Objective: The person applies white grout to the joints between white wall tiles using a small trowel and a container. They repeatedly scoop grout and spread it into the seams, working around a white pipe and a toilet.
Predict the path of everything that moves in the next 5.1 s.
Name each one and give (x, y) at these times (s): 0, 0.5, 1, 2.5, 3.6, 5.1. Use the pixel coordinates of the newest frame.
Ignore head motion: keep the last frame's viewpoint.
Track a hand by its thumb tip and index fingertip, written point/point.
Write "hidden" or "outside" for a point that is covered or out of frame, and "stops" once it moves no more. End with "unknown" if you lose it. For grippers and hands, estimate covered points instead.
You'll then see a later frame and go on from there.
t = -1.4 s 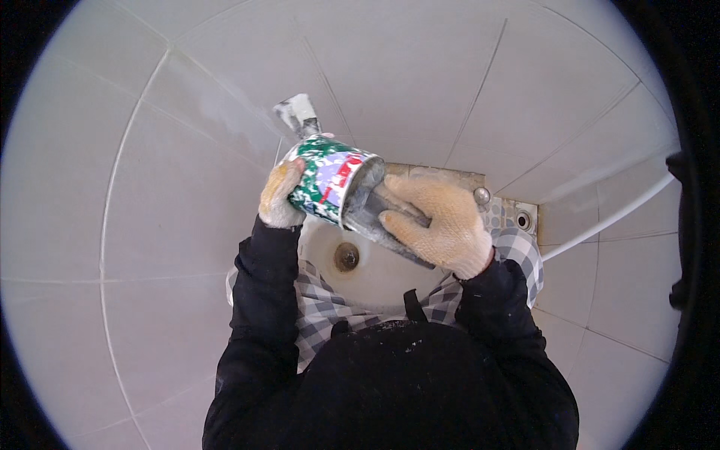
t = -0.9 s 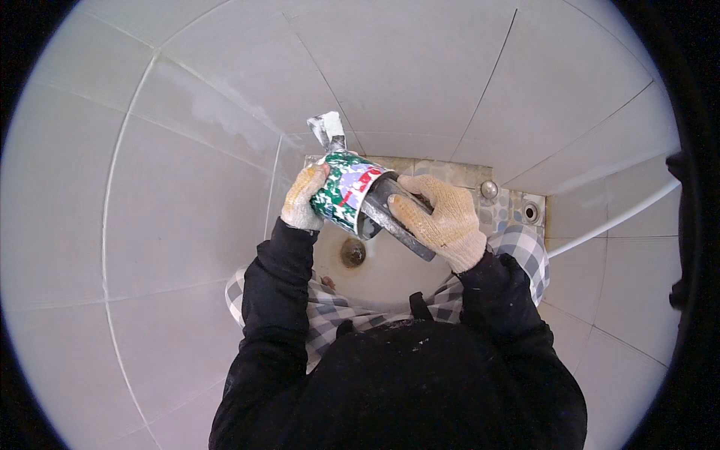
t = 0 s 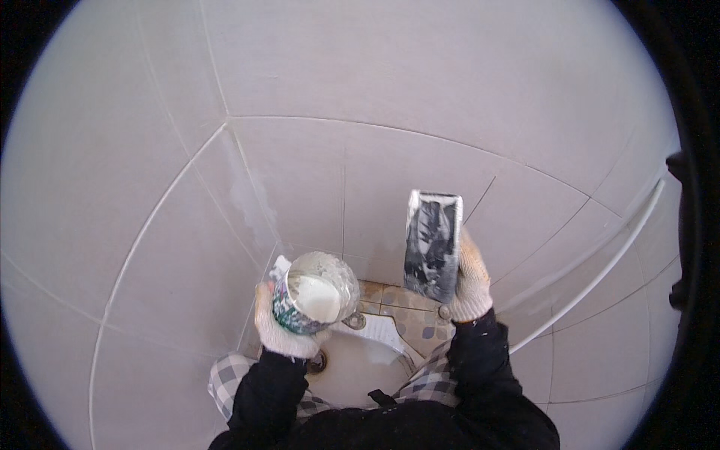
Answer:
green patterned grout container: (313, 294) (324, 359) (323, 275) (314, 286) (316, 276) (307, 272)
black rectangular grout float: (433, 245) (484, 193) (453, 164) (461, 155) (340, 113) (408, 101)
small grout-covered putty knife: (279, 269) (277, 316) (293, 243) (277, 258) (280, 249) (270, 248)
left hand: (252, 280)/(293, 264) (250, 350)/(296, 329) (269, 263)/(305, 254) (257, 277)/(293, 264) (261, 268)/(294, 255) (252, 261)/(279, 253)
right hand: (454, 237)/(437, 213) (486, 233)/(472, 210) (464, 185)/(452, 157) (477, 174)/(470, 140) (356, 142)/(326, 147) (416, 121)/(401, 122)

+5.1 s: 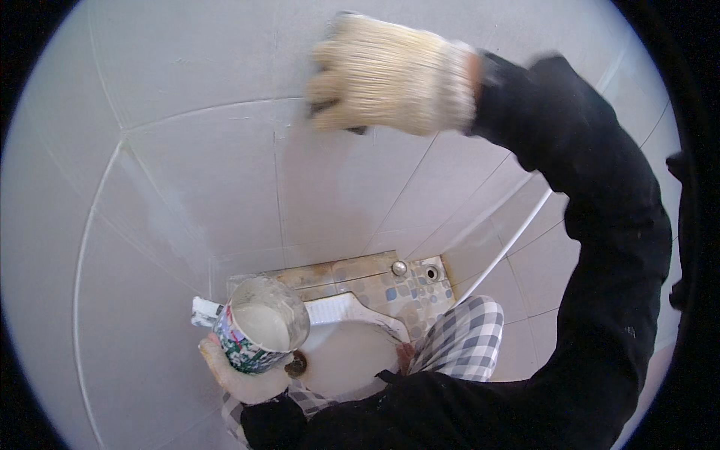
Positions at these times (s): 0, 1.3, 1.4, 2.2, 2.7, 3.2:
green patterned grout container: (261, 325) (258, 319) (257, 319) (248, 318) (361, 247) (400, 239)
black rectangular grout float: (343, 77) (280, 57) (308, 55) (493, 201) (457, 205) (454, 232)
small grout-covered putty knife: (206, 313) (203, 311) (202, 309) (203, 308) (287, 225) (320, 228)
left hand: (195, 342)/(217, 313) (198, 339)/(212, 310) (198, 339)/(212, 310) (190, 333)/(214, 299) (298, 246)/(327, 225) (361, 234)/(364, 224)
right hand: (357, 103)/(334, 106) (271, 102)/(268, 100) (288, 104)/(284, 103) (508, 191)/(479, 174) (451, 204)/(449, 174) (466, 228)/(451, 186)

